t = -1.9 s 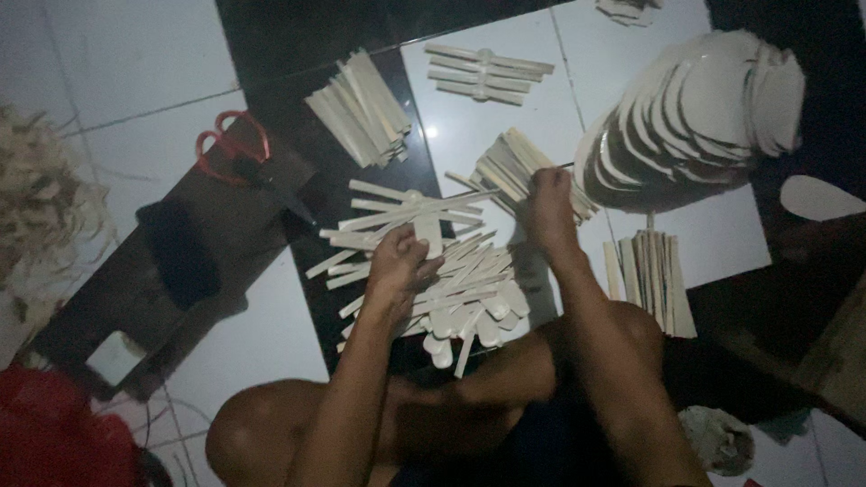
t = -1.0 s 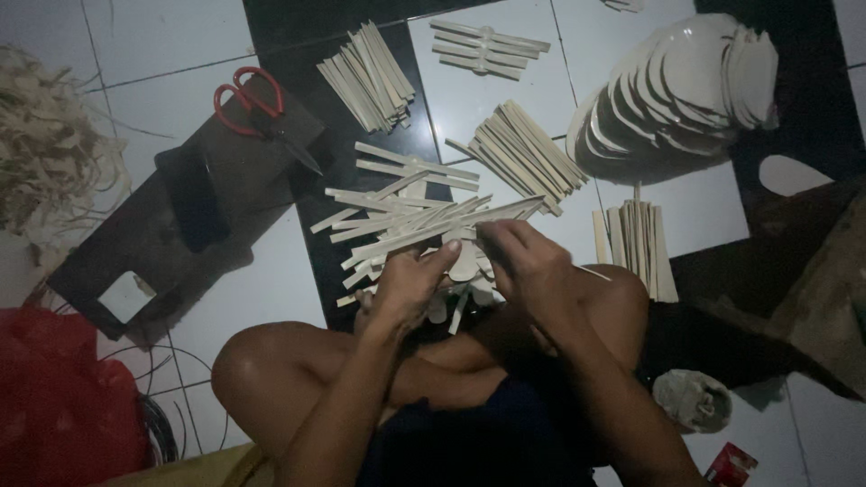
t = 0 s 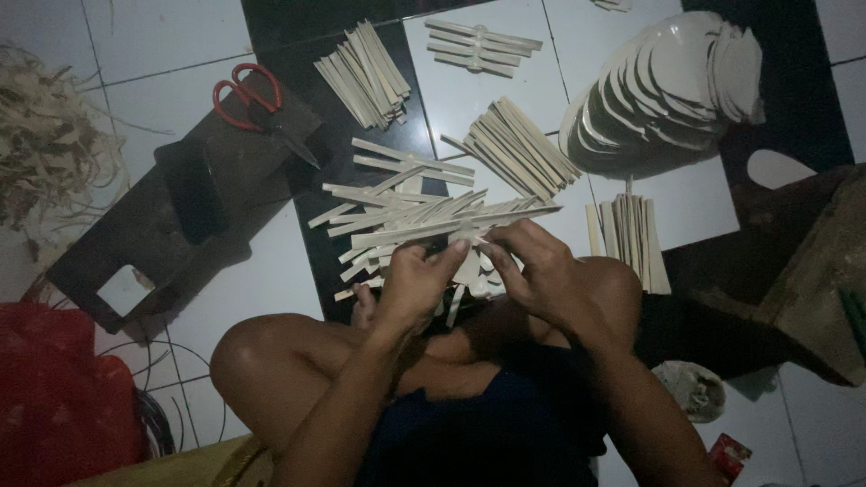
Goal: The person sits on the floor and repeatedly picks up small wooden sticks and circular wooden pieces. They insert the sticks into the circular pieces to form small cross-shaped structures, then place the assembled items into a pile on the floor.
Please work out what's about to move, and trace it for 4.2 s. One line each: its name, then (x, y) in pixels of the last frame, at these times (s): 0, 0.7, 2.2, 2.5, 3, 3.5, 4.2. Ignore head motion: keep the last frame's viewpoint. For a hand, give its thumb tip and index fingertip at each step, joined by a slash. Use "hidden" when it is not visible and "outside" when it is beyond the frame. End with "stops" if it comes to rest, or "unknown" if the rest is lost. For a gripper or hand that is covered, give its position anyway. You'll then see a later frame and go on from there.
rounded wooden piece with cross sticks: (468, 253) (473, 254) (488, 271) (483, 266) (488, 261) (488, 259) (480, 266)
thin flat wooden stick: (484, 242) (489, 240) (500, 257) (501, 257) (504, 256) (501, 253) (497, 248)
left hand: (462, 244)/(464, 253) (465, 244)/(469, 238) (491, 261)/(491, 251) (491, 269)/(492, 260) (488, 258)/(492, 238) (487, 264)/(493, 240) (469, 251)/(469, 238)
right hand: (488, 249)/(490, 235) (493, 247)/(488, 236) (500, 260)/(498, 257) (503, 270)/(502, 258) (506, 259)/(507, 247) (515, 269)/(511, 239) (497, 265)/(503, 246)

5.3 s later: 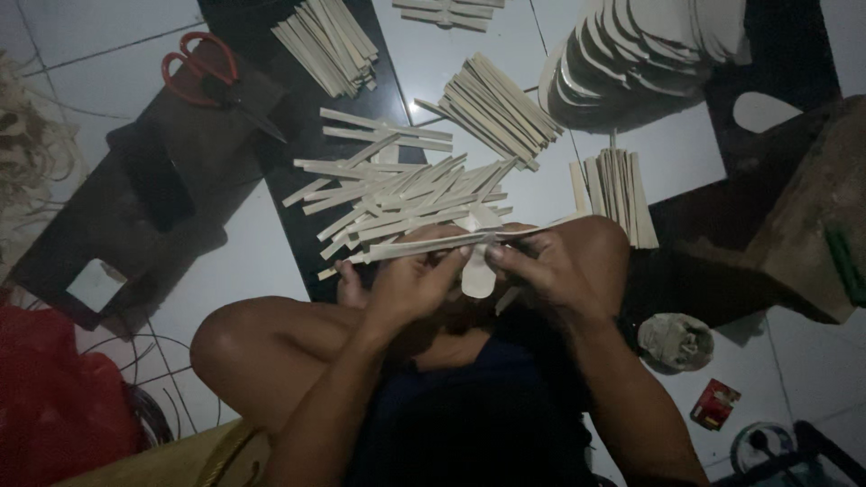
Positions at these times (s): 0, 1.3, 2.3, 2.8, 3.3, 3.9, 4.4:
rounded wooden piece with cross sticks: (479, 257) (462, 244) (467, 248) stops
thin flat wooden stick: (506, 264) (484, 233) (546, 244) (531, 229) (507, 231) (490, 224) (494, 228)
left hand: (467, 249)/(471, 236) (449, 230)/(448, 241) (454, 236)/(454, 228) (438, 239)/(437, 227) (446, 235)/(439, 215) (434, 230)/(414, 215) (449, 227)/(450, 224)
right hand: (495, 252)/(485, 246) (487, 243)/(489, 225) (476, 239)/(475, 224) (475, 235)/(471, 228) (468, 237)/(463, 216) (484, 230)/(472, 221) (465, 221)/(455, 209)

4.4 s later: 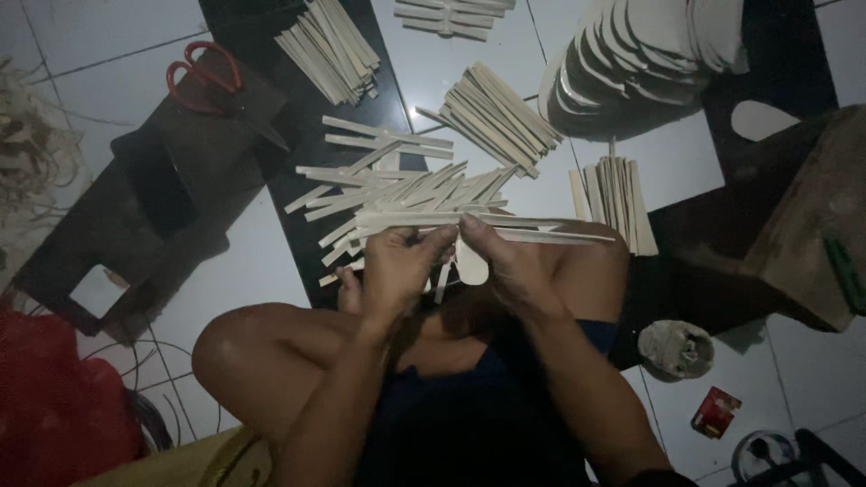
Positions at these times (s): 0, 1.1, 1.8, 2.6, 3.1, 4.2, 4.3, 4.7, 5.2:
rounded wooden piece with cross sticks: (471, 249) (458, 247) (455, 245) (479, 271) (477, 278) (442, 267) (437, 260) (441, 267) (438, 275)
thin flat wooden stick: (494, 231) (486, 228) (457, 266) (472, 300) (474, 304) (416, 241) (415, 239) (413, 252) (419, 262)
left hand: (449, 230)/(449, 227) (432, 237)/(447, 239) (449, 241)/(447, 228) (474, 266)/(475, 267) (481, 281)/(480, 281) (434, 259)/(451, 251) (425, 267)/(430, 241) (444, 266)/(452, 251) (430, 269)/(436, 253)
right hand: (466, 224)/(455, 212) (468, 243)/(459, 244) (515, 336)/(513, 307) (476, 244)/(466, 234) (467, 226)/(458, 236) (468, 259)/(472, 217) (483, 246)/(499, 217) (461, 270)/(458, 251) (461, 290)/(445, 256)

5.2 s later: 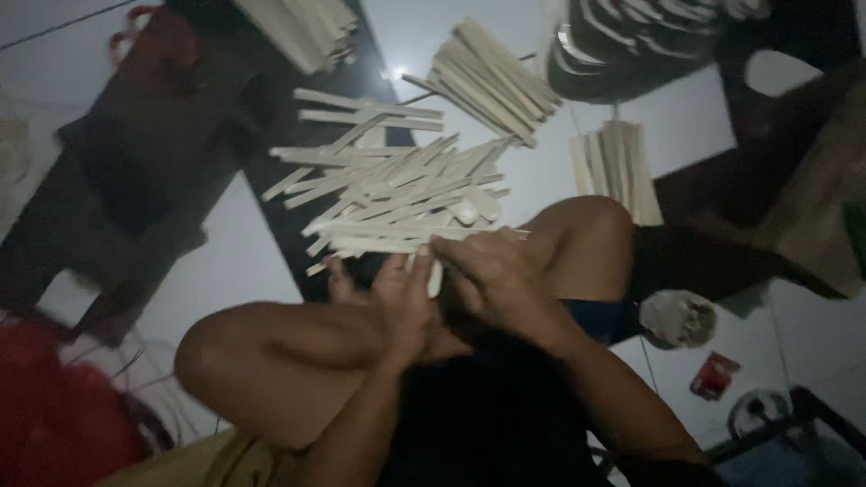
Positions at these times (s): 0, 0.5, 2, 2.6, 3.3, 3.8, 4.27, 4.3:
rounded wooden piece with cross sticks: (430, 258) (442, 252) (388, 228) (425, 221) (434, 240) (409, 240) (416, 236) (416, 236)
thin flat wooden stick: (409, 246) (418, 242) (380, 223) (416, 205) (430, 228) (405, 233) (408, 222) (407, 220)
thin flat wooden stick: hidden hidden hidden (498, 239) (504, 242) (502, 245) (552, 252) (556, 263)
left hand: (421, 252)/(427, 232) (430, 249)/(443, 241) (386, 241)/(376, 216) (423, 238)/(421, 220) (434, 248)/(444, 240) (429, 250)/(426, 242) (416, 243)/(424, 234) (414, 242)/(422, 236)
right hand: (456, 275)/(436, 239) (464, 244)/(459, 229) (571, 175)/(582, 161) (458, 242)/(458, 220) (462, 256)/(459, 236) (477, 264)/(472, 237) (614, 208)/(603, 204) (617, 209)/(606, 204)

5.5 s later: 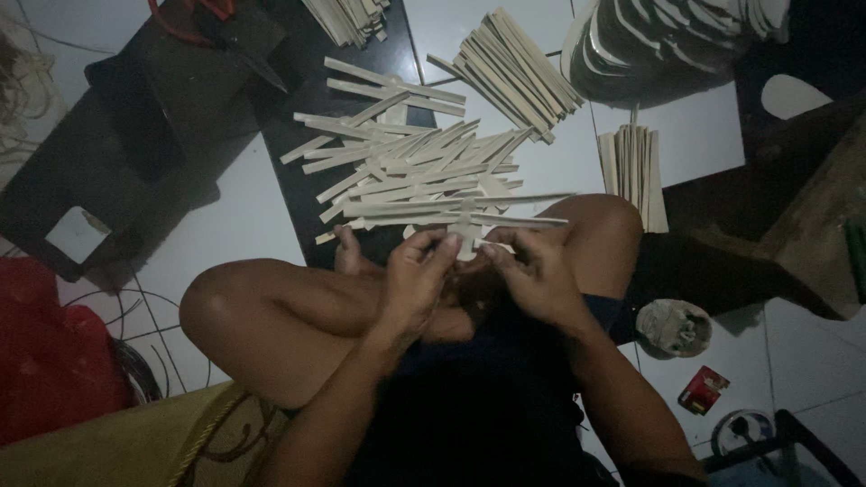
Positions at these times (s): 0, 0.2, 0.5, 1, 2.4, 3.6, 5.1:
rounded wooden piece with cross sticks: (464, 234) (466, 240) (471, 250) (467, 242) (482, 248) (467, 230) (476, 254)
thin flat wooden stick: (463, 221) (465, 225) (469, 237) (470, 232) (483, 233) (472, 216) (487, 237)
thin flat wooden stick: (498, 246) (500, 248) (517, 284) (507, 252) (510, 289) (491, 238) (506, 292)
left hand: (455, 242)/(462, 239) (462, 249)/(465, 241) (467, 255)/(468, 249) (468, 250)/(466, 235) (476, 250)/(474, 233) (456, 230)/(442, 222) (459, 255)/(468, 239)

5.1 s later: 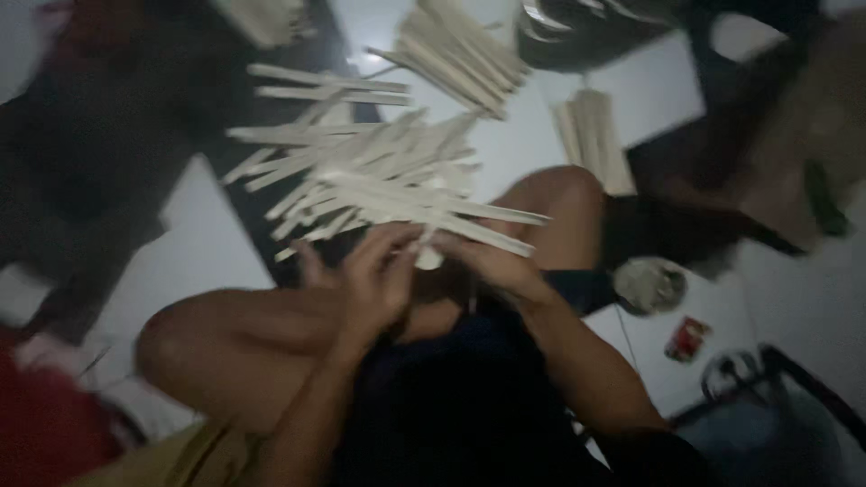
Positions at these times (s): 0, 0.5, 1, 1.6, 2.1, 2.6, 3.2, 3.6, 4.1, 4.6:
rounded wooden piece with cross sticks: (432, 239) (427, 249) (390, 225) (367, 200) (445, 216) (446, 220) (435, 229) (458, 234) (441, 234) (446, 226)
thin flat wooden stick: (440, 221) (430, 234) (380, 210) (368, 192) (455, 210) (453, 208) (445, 229) (467, 221) (448, 221) (453, 214)
thin flat wooden stick: (468, 273) (452, 254) (441, 222) (409, 201) (493, 229) (497, 225) (522, 236) (519, 245) (493, 234) (479, 224)
round grey cup: (649, 285) (649, 285) (658, 296) (688, 320) (699, 331) stops
left hand: (412, 245)/(419, 227) (413, 258)/(409, 246) (379, 237)/(376, 226) (362, 222)/(356, 207) (434, 240)/(431, 226) (431, 245)/(428, 221) (437, 255)/(428, 240) (422, 246)/(410, 235) (425, 239)/(427, 232) (401, 240)/(403, 235)
right hand: (438, 241)/(434, 226) (467, 262)/(460, 234) (639, 270)/(658, 265) (657, 306)/(676, 321) (451, 242)/(443, 240) (458, 237)/(447, 232) (444, 249)/(439, 236) (470, 227)/(455, 237) (435, 244)/(428, 238) (455, 233)/(439, 227)

